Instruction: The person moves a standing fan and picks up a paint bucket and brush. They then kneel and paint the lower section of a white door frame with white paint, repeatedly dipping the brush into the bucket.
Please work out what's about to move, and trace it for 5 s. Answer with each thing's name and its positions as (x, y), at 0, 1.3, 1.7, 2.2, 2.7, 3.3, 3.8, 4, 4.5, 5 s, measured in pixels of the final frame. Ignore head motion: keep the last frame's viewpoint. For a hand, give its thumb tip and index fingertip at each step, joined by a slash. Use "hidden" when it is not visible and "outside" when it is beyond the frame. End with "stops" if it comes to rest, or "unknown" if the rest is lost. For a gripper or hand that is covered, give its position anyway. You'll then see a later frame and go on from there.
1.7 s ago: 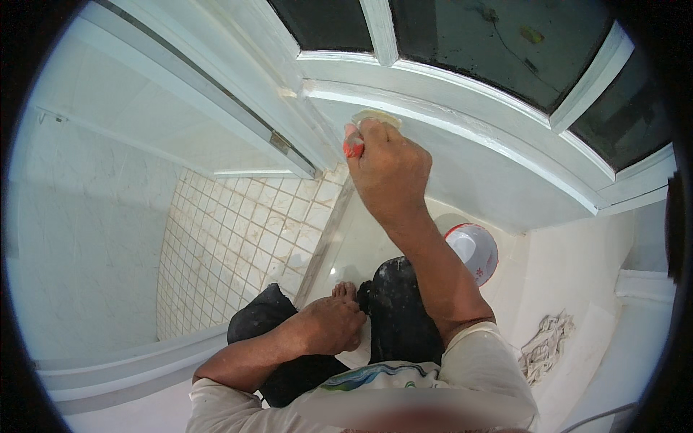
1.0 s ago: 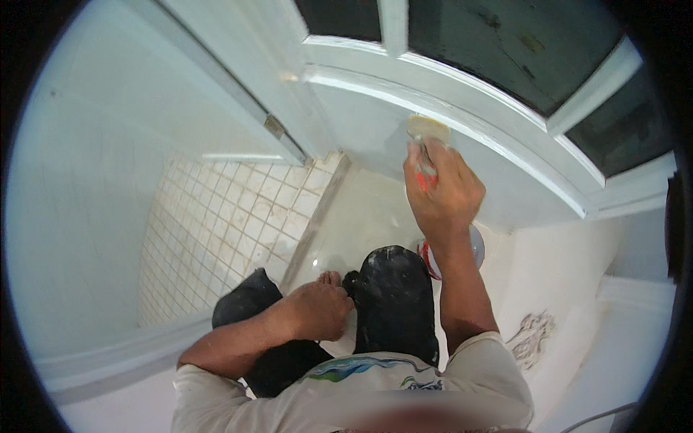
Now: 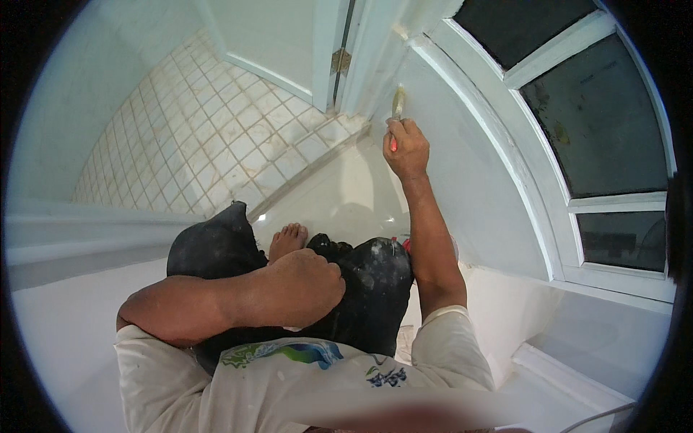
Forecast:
paintbrush with orange-tipped handle: (396, 115) (444, 141) (456, 151) (458, 280) (447, 269) (448, 313) (439, 248) (399, 148) (397, 109) (399, 107)
left hand: (318, 301)/(318, 289) (323, 319)/(324, 297) (326, 334)/(328, 313) (370, 321)/(366, 308) (379, 316)/(375, 304) (361, 349)/(367, 336) (332, 367)/(334, 349) (317, 335)/(319, 315) (307, 298)/(311, 271) (305, 300)/(308, 274)
right hand: (395, 129)/(392, 119) (429, 155)/(429, 145) (445, 170)/(446, 158) (459, 280)/(457, 274) (449, 271)/(445, 270) (443, 328)/(446, 321) (426, 264)/(420, 257) (394, 168)/(388, 167) (385, 124)/(377, 126) (387, 119)/(379, 121)

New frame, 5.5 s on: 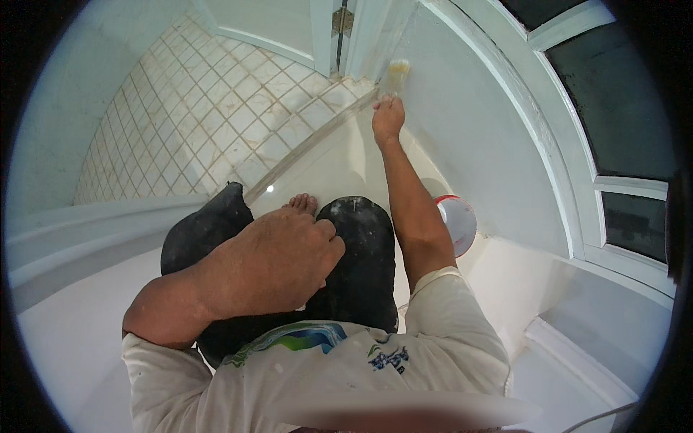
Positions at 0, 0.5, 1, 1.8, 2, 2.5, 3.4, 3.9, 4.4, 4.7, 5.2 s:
paintbrush with orange-tipped handle: (394, 83) (400, 70) (400, 71) (423, 141) (484, 228) (469, 248) (448, 260) (384, 256) (414, 160) (395, 121) (390, 126)
red-rimmed paint bucket: (454, 225) (454, 225) (454, 225) (454, 225) (454, 225) (451, 235) (399, 204) (343, 181) stops
left hand: (316, 279)/(316, 248) (328, 277)/(328, 252) (340, 263)/(340, 242) (331, 283)/(330, 265) (350, 264)/(346, 250) (455, 256)/(446, 248) (390, 233)/(391, 216) (313, 229)/(313, 227) (293, 249)/(293, 221) (318, 238)/(317, 221) (308, 227)/(305, 211)
right hand: (386, 94)/(384, 99) (394, 87)/(395, 92) (393, 88)/(396, 90) (423, 156)/(419, 161) (478, 242)/(472, 244) (477, 253)/(476, 252) (456, 278)/(449, 276) (397, 279)/(385, 275) (412, 176)/(403, 177) (390, 134)/(388, 139) (386, 134)/(382, 140)

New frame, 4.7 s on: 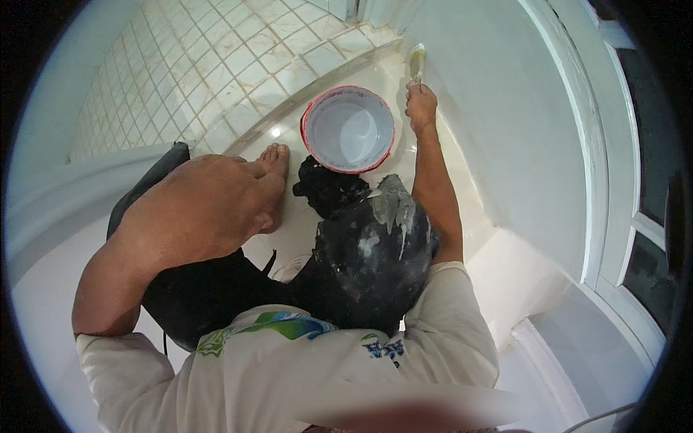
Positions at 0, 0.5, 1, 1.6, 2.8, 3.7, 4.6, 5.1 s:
paintbrush with orange-tipped handle: (417, 70) (410, 76) (404, 57) (394, 50) (392, 44) (397, 47) (391, 57) (397, 61)
left hand: (263, 221)/(267, 193) (251, 201)/(251, 175) (253, 189)/(260, 144) (234, 191)/(232, 165) (237, 193)/(232, 169) (235, 196)/(233, 165) (238, 189)/(247, 141) (259, 208)/(262, 157)
right hand: (409, 85)/(405, 91) (403, 84)/(397, 91) (398, 68)/(394, 74) (392, 62)/(387, 67) (390, 56)/(384, 63) (397, 60)/(389, 67) (387, 68)/(380, 75) (395, 70)/(383, 77)

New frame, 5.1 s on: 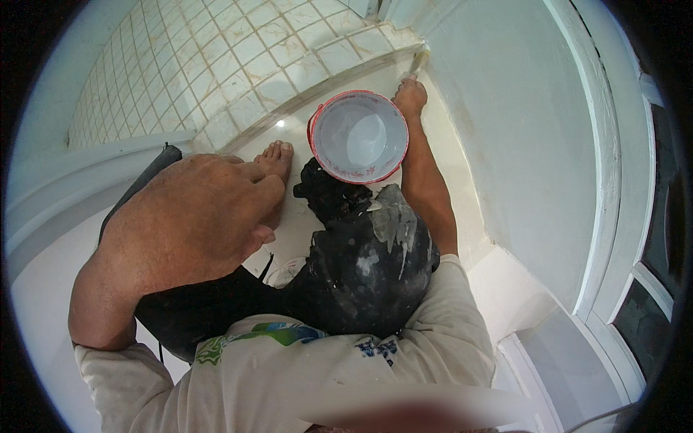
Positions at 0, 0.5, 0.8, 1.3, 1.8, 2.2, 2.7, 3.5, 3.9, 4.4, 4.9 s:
paintbrush with orange-tipped handle: (415, 67) (424, 69) (433, 79) (431, 82) (439, 90) (443, 104) (465, 129) (397, 141) (338, 154) (358, 153) (390, 164)
left hand: (258, 226)/(265, 167) (268, 240)/(275, 180) (268, 248)/(276, 182) (277, 256)/(267, 224) (287, 255)/(289, 216) (289, 257)/(293, 219) (305, 266)/(303, 227) (233, 257)/(234, 230) (211, 265)/(207, 242) (201, 245)/(193, 229) (227, 248)/(225, 217)
right hand: (411, 76)/(399, 82) (419, 80)/(409, 87) (428, 90)/(416, 95) (429, 95)/(419, 101) (436, 103)/(427, 107) (446, 122)/(439, 130) (457, 142)/(454, 144) (426, 160)/(431, 154) (344, 144)/(347, 142) (385, 166)/(391, 158) (412, 187)/(397, 192)

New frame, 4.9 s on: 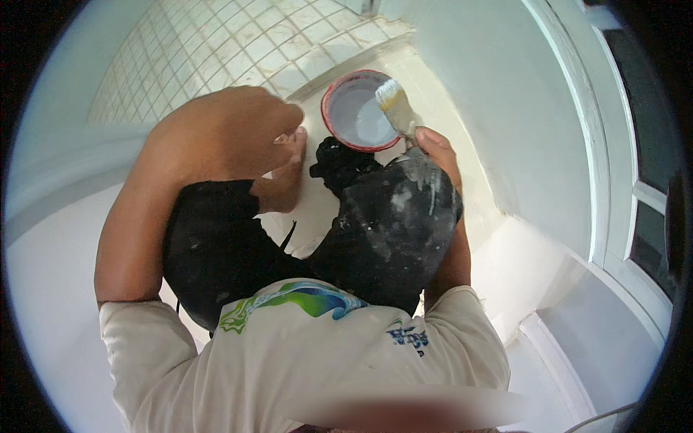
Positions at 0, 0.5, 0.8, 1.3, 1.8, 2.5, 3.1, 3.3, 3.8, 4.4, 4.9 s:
paintbrush with orange-tipped handle: (400, 114) (450, 102) (457, 110) (453, 105) (454, 101) (464, 111) (460, 102) (467, 115) (469, 129) (483, 152) (484, 153)
left hand: (278, 151)/(276, 131) (305, 150)/(304, 128) (315, 143)/(306, 124) (314, 145)/(307, 121) (333, 148)/(324, 128) (342, 144)/(333, 123) (351, 148)/(342, 124) (354, 144)/(344, 120) (366, 163)/(356, 141) (372, 183)/(360, 158) (323, 173)/(317, 150)
right hand: (420, 130)/(408, 138) (446, 112)/(441, 124) (449, 114)/(442, 119) (445, 111)/(437, 119) (447, 107)/(441, 115) (458, 119)/(453, 127) (456, 111)/(453, 117) (463, 122)/(460, 130) (468, 139)/(463, 142) (479, 160)/(472, 165) (482, 167)/(477, 171)

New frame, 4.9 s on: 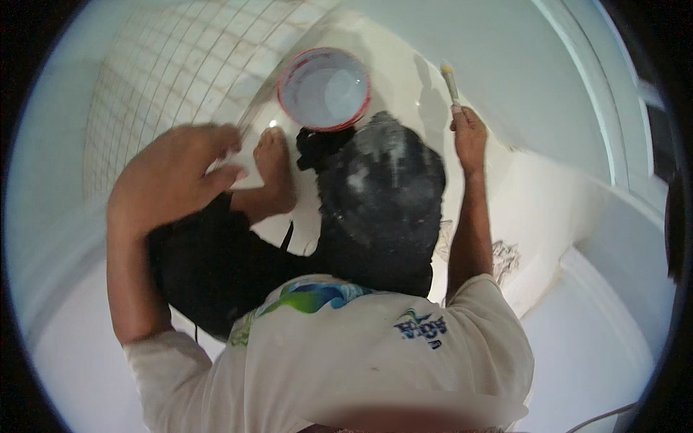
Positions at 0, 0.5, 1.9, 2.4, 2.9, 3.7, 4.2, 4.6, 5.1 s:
paintbrush with orange-tipped handle: (452, 90) (294, 95) (434, 58) (444, 69) (433, 53) (454, 79) (474, 113) (305, 89) (290, 107)
left hand: (234, 168)/(228, 148) (201, 175)/(193, 159) (232, 155)/(224, 139) (234, 160)/(226, 141) (248, 155)/(237, 137) (278, 152)/(266, 132) (223, 166)/(216, 150) (193, 165)/(187, 152) (183, 184)/(175, 175)
right hand: (454, 105)/(451, 112) (304, 93)/(309, 90) (430, 74)/(424, 81) (437, 78)/(430, 88) (428, 66)/(423, 75) (453, 91)/(448, 98) (471, 120)/(464, 131) (332, 87)/(328, 77) (297, 103)/(300, 101)

